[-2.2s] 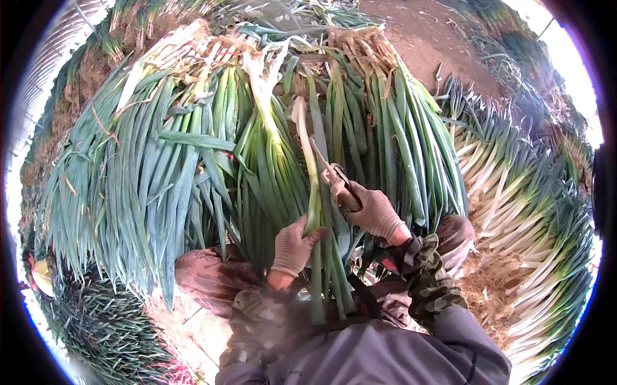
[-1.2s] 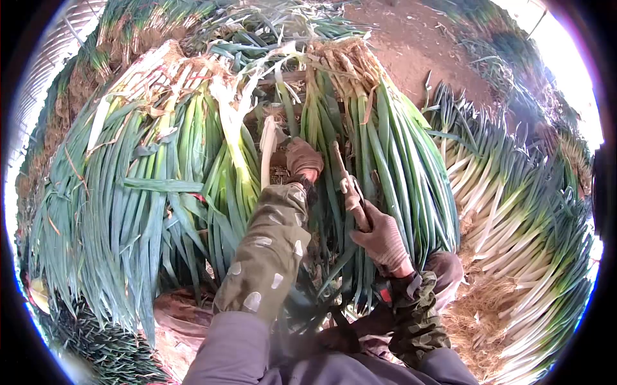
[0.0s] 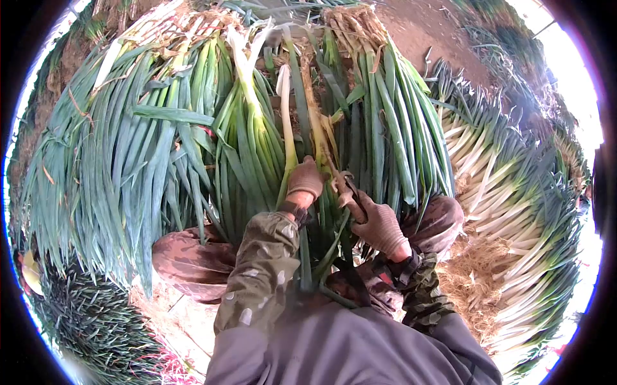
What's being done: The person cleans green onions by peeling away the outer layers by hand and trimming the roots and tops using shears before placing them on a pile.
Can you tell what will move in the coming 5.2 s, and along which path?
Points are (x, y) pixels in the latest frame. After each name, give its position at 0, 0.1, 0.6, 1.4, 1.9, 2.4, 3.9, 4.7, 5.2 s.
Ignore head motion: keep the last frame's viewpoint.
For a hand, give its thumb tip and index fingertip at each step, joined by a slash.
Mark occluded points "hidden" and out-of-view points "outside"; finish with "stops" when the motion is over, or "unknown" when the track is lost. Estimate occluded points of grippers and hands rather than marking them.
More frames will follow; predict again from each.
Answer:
hand tool with long metal tip: (346, 193) (349, 188) (346, 203) (325, 138) (316, 107) (325, 99) (370, 131) (344, 187) (339, 159)
green onion: (321, 154) (322, 154) (321, 162) (317, 156) (316, 151) (315, 152) (306, 165) stops
green onion: hidden hidden hidden (329, 63) (329, 63) (329, 63) (330, 67) (324, 131) (323, 129)
left hand: (322, 173)/(311, 168) (328, 170)/(313, 166) (317, 158)/(311, 166) (317, 158)/(312, 165) (318, 160)/(315, 163) (323, 162)/(315, 161) (338, 90)/(321, 83) (332, 192)/(314, 168) (329, 191)/(315, 165)
right hand: (356, 217)/(361, 192) (358, 219)/(361, 192) (358, 231)/(362, 201) (332, 155)/(339, 143) (315, 110)/(326, 110) (326, 113)/(334, 107) (376, 158)/(377, 132) (353, 213)/(359, 190) (342, 182)/(349, 163)

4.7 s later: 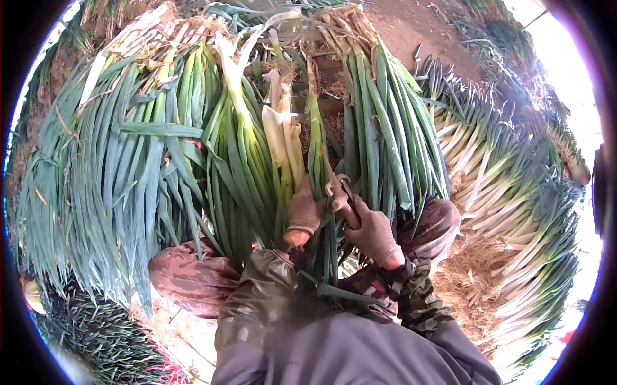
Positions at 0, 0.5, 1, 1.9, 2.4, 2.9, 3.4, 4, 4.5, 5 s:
hand tool with long metal tip: (338, 194) (333, 166) (322, 130) (318, 86) (346, 176) (410, 158) (407, 164) stops
green onion: (297, 168) (297, 168) (297, 168) (297, 168) (297, 168) (297, 168) (297, 168) (300, 177) (311, 174) (311, 174)
green onion: (316, 140) (315, 137) (314, 144) (314, 127) (317, 140) (322, 151) (323, 134) (320, 163) (341, 168) (365, 150)
left hand: (326, 200)/(307, 177) (323, 200)/(308, 174) (322, 196)/(309, 173) (320, 200)/(309, 173) (325, 203)/(313, 176) (333, 210)/(322, 184) (328, 214)/(318, 186) (299, 198)/(296, 192) (314, 190)/(304, 186) (309, 145)/(306, 140)
right hand: (349, 223)/(353, 198) (337, 191)/(343, 170) (324, 151)/(333, 138) (311, 80)/(326, 91) (353, 204)/(356, 176) (369, 189)/(379, 165) (316, 136)/(318, 132) (313, 173)/(316, 170) (331, 184)/(328, 179) (356, 162)/(353, 154)

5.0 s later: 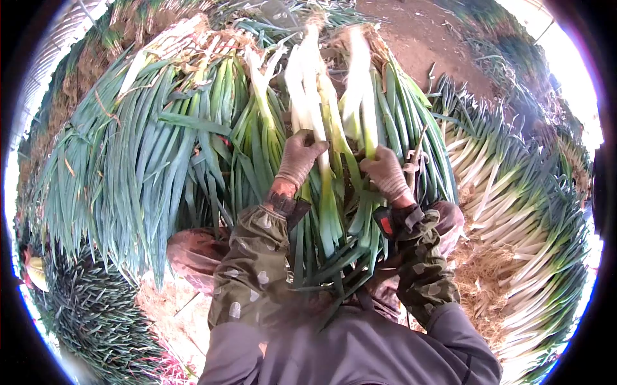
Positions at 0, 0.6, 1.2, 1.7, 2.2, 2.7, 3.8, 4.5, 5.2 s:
green onion: (325, 175) (178, 153) (275, 179) (144, 136) (224, 145) (136, 146) (378, 158) (401, 149) (379, 171)
green onion: (371, 149) (454, 122) (338, 166) (411, 151) (433, 147) (490, 159) (407, 140) (367, 120) (344, 145)
left hand: (323, 142)/(320, 139) (169, 102)/(174, 94) (293, 136)/(298, 124) (135, 85)/(149, 60) (223, 91)/(232, 59) (111, 107)/(120, 76) (397, 177)/(389, 152) (317, 174)/(307, 169) (312, 170)/(296, 157)
right hand: (363, 160)/(362, 155) (444, 126)/(439, 116) (334, 183)/(341, 170) (398, 164)/(404, 163) (431, 167)/(434, 160) (483, 168)/(479, 159) (410, 152)/(405, 152) (401, 105)/(407, 105) (356, 140)/(373, 137)

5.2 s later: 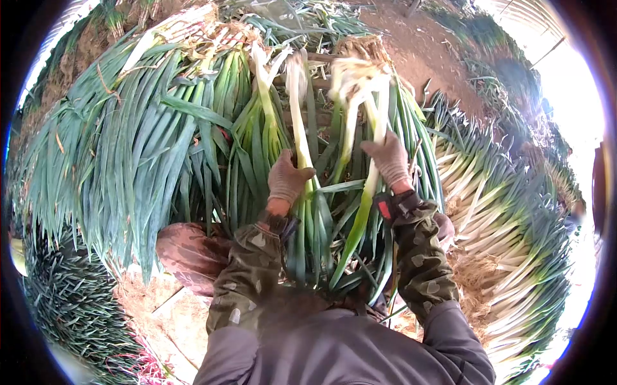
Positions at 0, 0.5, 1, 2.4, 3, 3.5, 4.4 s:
green onion: (306, 168) (329, 165) (312, 167) (306, 123) (322, 132) (332, 154) (363, 170)
green onion: (373, 178) (352, 200) (357, 197) (346, 164) (342, 142) (338, 162) (371, 178)
green onion: (347, 149) (350, 146) (351, 152) (335, 128) (333, 137) (327, 155) (358, 162)
bunch of onion skins and outer leaves: hidden hidden hidden hidden hidden (289, 123) (298, 136)
left hand: (312, 171)/(297, 157) (336, 179)/(325, 163) (326, 177)/(314, 164) (312, 135)/(296, 121) (323, 150)/(311, 140) outside (317, 64)/(314, 43)
right hand: (359, 145)/(375, 144) (341, 156)/(347, 155) (354, 157)/(362, 152) (335, 126)/(346, 130) (322, 142)/(329, 111) (324, 175)/(340, 127) (356, 195)/(368, 135)

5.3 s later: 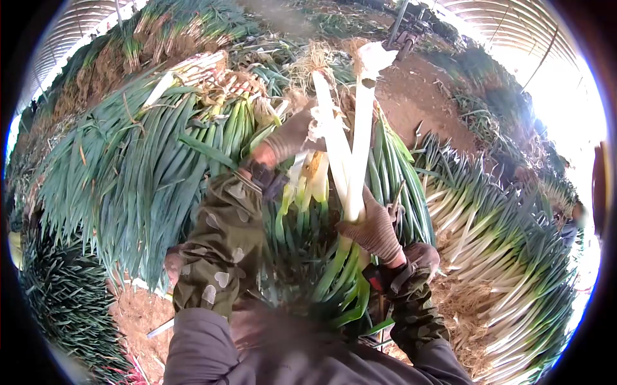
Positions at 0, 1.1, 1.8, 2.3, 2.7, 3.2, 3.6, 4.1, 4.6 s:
green onion: (348, 207) (367, 216) (419, 196) (425, 193) (408, 182) (342, 149) (344, 168) (345, 184) (362, 229)
green onion: (354, 214) (374, 226) (418, 208) (428, 206) (412, 191) (345, 166) (346, 181) (339, 201) (355, 240)
green onion: (344, 200) (363, 207) (416, 187) (425, 181) (407, 173) (355, 157) (359, 178) (355, 197) (367, 238)
bunch of onion skins and outer leaves: (305, 183) (301, 168) (237, 106) (352, 79) (384, 50) hidden hidden hidden hidden
left hand: (328, 129)/(333, 112) (300, 125)/(305, 122) (250, 72)/(248, 29) (385, 65)/(377, 14) (430, 193)/(421, 178) (364, 110)/(364, 107) (376, 135)/(377, 127) (365, 166)/(371, 156) (392, 212)/(403, 182)
right hand: (339, 226)/(358, 174) (357, 238)/(363, 208) (406, 213)/(410, 192) (415, 209)/(418, 190) (388, 202)/(408, 176) (355, 199)/(377, 154) (402, 101)/(391, 57) (430, 98)/(414, 65) (429, 131)/(411, 116)

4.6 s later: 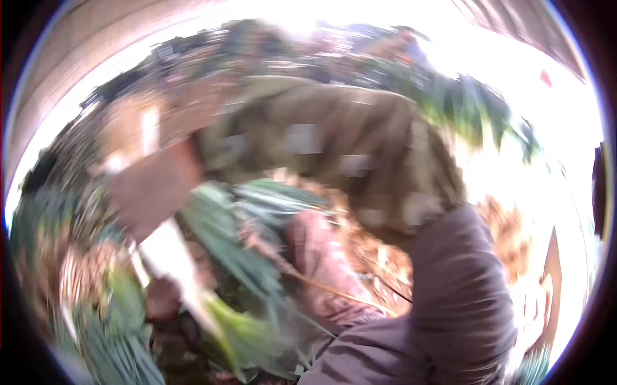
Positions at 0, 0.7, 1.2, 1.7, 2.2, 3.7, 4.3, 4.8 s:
green onion: (193, 294) (512, 125) (521, 167) (519, 163) hidden hidden hidden hidden
green onion: (198, 303) (515, 129) (524, 170) (523, 168) hidden hidden hidden hidden
green onion: (202, 294) (510, 123) (517, 163) (514, 161) hidden hidden hidden hidden
green onion: hidden hidden hidden hidden hidden (156, 244) (162, 258) (180, 263)
green onion: hidden hidden hidden hidden hidden (148, 291) (164, 279) (190, 276)
left hand: (185, 271)/(188, 233) (165, 248)/(155, 240) (201, 237)/(193, 232) (207, 254)/(199, 252) (190, 298)/(185, 297) (156, 290)/(152, 287) (171, 277)/(165, 284) (200, 282)/(192, 286)
right hand: (159, 191)/(138, 202) (510, 145)/(520, 133) (514, 183)/(522, 182) (517, 185)/(523, 176) (420, 161)/(420, 155) (153, 252)/(161, 250) (164, 265)/(171, 263) (183, 273)/(185, 270)

